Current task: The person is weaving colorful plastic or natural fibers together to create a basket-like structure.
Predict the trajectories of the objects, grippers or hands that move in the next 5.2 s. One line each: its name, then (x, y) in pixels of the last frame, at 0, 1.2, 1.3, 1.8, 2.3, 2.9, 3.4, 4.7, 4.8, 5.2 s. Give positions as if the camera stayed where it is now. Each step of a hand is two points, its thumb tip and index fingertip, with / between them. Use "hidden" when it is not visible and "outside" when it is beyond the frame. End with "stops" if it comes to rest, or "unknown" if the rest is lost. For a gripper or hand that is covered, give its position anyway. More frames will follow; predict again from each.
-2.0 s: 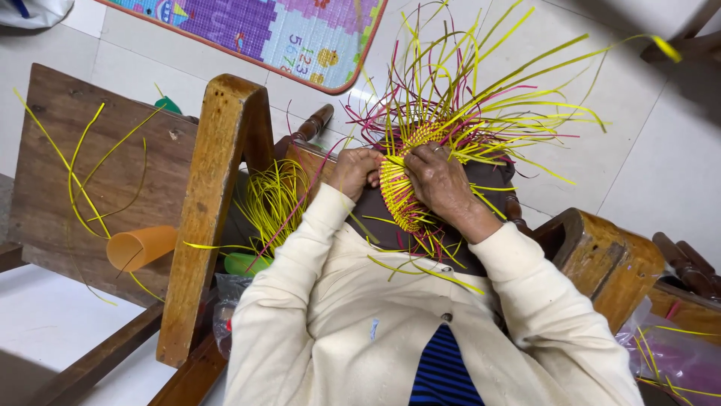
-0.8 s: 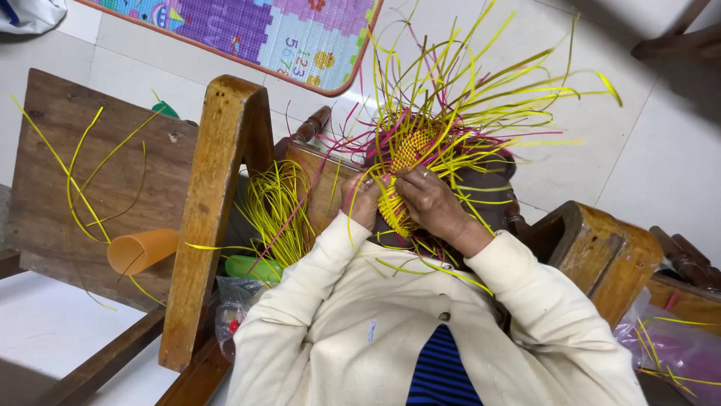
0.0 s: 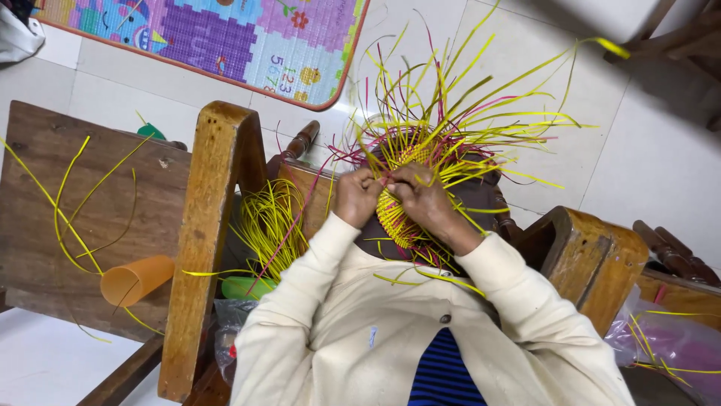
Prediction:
left hand: (383, 180)/(384, 183) (380, 182)/(375, 188) (377, 179)/(375, 191) (378, 172)/(382, 184) (386, 185)/(387, 190) (388, 185)/(396, 184) (389, 182)/(398, 181) (395, 183)/(397, 181) (397, 184)/(397, 183) (404, 182)/(396, 173)
right hand: (390, 184)/(391, 181) (382, 186)/(381, 188) (388, 203)/(386, 203) (401, 173)/(400, 182) (390, 180)/(386, 175) (401, 198)/(393, 187) (402, 186)/(394, 173) (411, 182)/(411, 180) (406, 179)/(408, 175) (409, 202)/(405, 204)

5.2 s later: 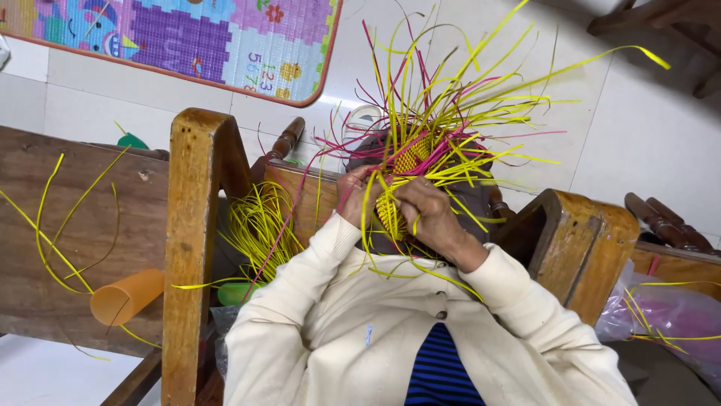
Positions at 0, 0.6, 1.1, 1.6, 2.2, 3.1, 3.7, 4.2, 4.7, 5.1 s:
left hand: (393, 177)/(385, 168) (375, 175)/(378, 176) (371, 173)/(371, 188) (381, 183)/(383, 181) (376, 173)/(380, 178) (373, 166)/(374, 177) (380, 169)/(383, 176) (378, 179)/(385, 181) (380, 177)/(387, 179) (376, 172)/(387, 173)
right hand: (399, 199)/(394, 202) (384, 178)/(378, 181) (395, 185)/(393, 178) (388, 176)/(385, 173) (382, 188)/(380, 171) (387, 163)/(390, 165) (408, 164)/(419, 171) (378, 169)/(379, 168) (395, 188)/(395, 176) (388, 185)/(383, 183)

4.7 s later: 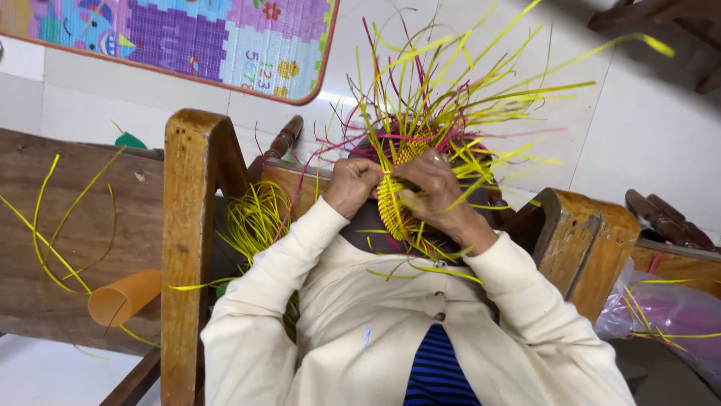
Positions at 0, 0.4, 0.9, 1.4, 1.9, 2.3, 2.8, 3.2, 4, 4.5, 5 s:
left hand: (378, 174)/(385, 176) (374, 169)/(385, 170) (375, 173)/(381, 171) (376, 176)/(385, 178) (389, 173)/(388, 172) (393, 174)/(389, 167) (389, 170)/(390, 167) (385, 175)/(376, 172) (376, 158)/(376, 170) (384, 167)/(387, 171) (377, 170)/(383, 168)
right hand: (392, 186)/(392, 174) (386, 183)/(380, 181) (393, 166)/(387, 162) (390, 190)/(390, 191) (389, 169)/(385, 163) (400, 186)/(391, 183) (400, 174)/(396, 177) (373, 205)/(371, 189) (376, 179)/(386, 173) (411, 156)/(412, 162) (381, 163)/(382, 164)

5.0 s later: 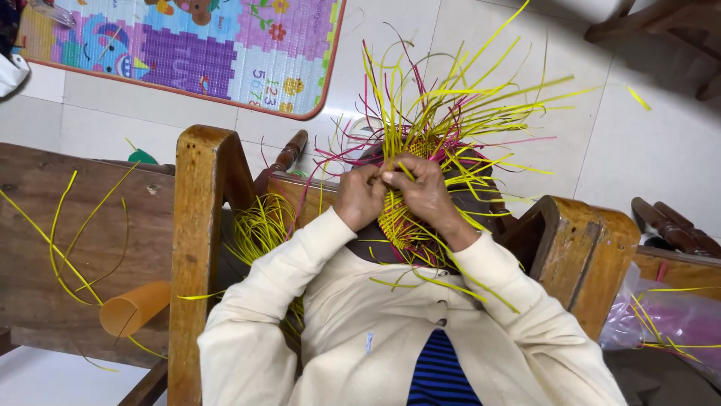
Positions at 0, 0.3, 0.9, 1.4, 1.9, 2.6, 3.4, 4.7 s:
yellow and pink woven basket: (407, 187) (407, 188) (406, 188) (409, 188) (410, 189) (406, 186) (398, 183) (385, 215)
left hand: (379, 181)/(385, 179) (384, 179)/(389, 179) (381, 179)/(387, 181) (381, 177)/(388, 175) (389, 180)/(390, 179) (380, 169)/(384, 172) (360, 163)/(367, 166) (338, 218)/(342, 222)
right hand: (382, 173)/(382, 175) (411, 182)/(412, 177) (396, 184)/(387, 183) (395, 171)/(391, 172) (398, 161)/(389, 167) (388, 207)/(388, 207) (457, 182)/(466, 170) (382, 208)/(385, 183)

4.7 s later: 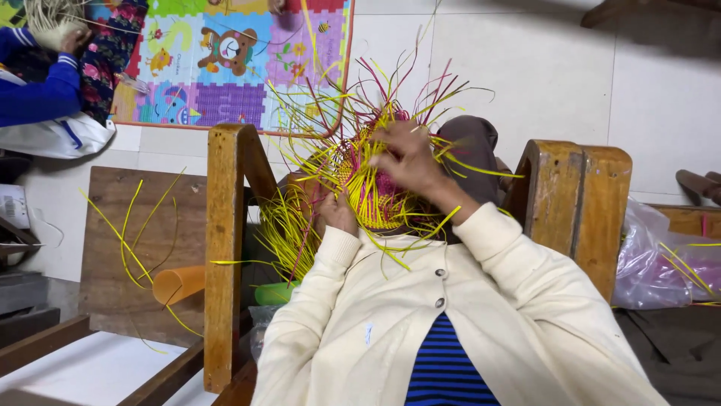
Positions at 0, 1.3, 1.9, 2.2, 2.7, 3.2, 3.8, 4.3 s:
yellow and pink woven basket: (379, 177) (375, 178) (393, 156) (394, 147) stops
left hand: (342, 191)/(347, 197) (339, 196)/(334, 198) (367, 171)/(364, 176) (371, 164)/(373, 163) (388, 179)/(388, 175) (384, 168)/(390, 165) (382, 156)/(380, 151) (382, 158)/(382, 147)
right hand: (368, 160)/(367, 137) (409, 157)/(416, 135) (440, 111)/(440, 101) (424, 114)/(425, 121) (398, 154)/(398, 151) (385, 144)/(390, 149) (394, 137)/(391, 138) (388, 153)/(375, 152)

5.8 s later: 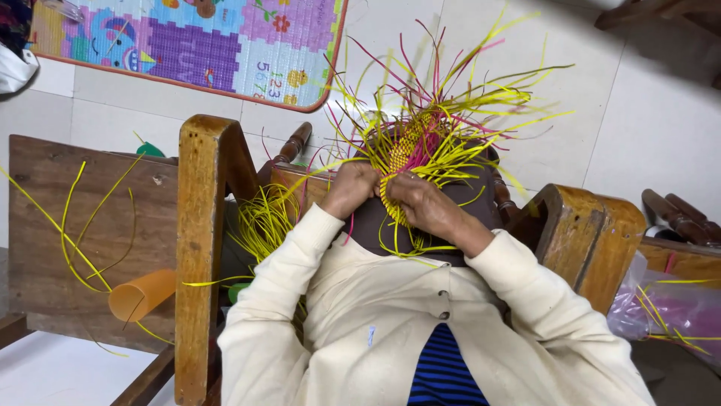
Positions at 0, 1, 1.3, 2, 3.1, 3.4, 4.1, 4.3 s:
left hand: (374, 173)/(380, 185) (383, 175)/(387, 174) (379, 179)/(388, 178) (385, 177)/(392, 178) (384, 176)/(391, 175) (383, 174)/(387, 176) (388, 170)/(390, 179) (381, 170)/(383, 179)
right hand: (397, 201)/(388, 202) (383, 172)/(385, 169) (408, 170)/(406, 169) (408, 172)/(403, 168) (399, 177)/(391, 179) (375, 160)/(371, 161) (404, 193)/(414, 195) (404, 185)/(402, 192)

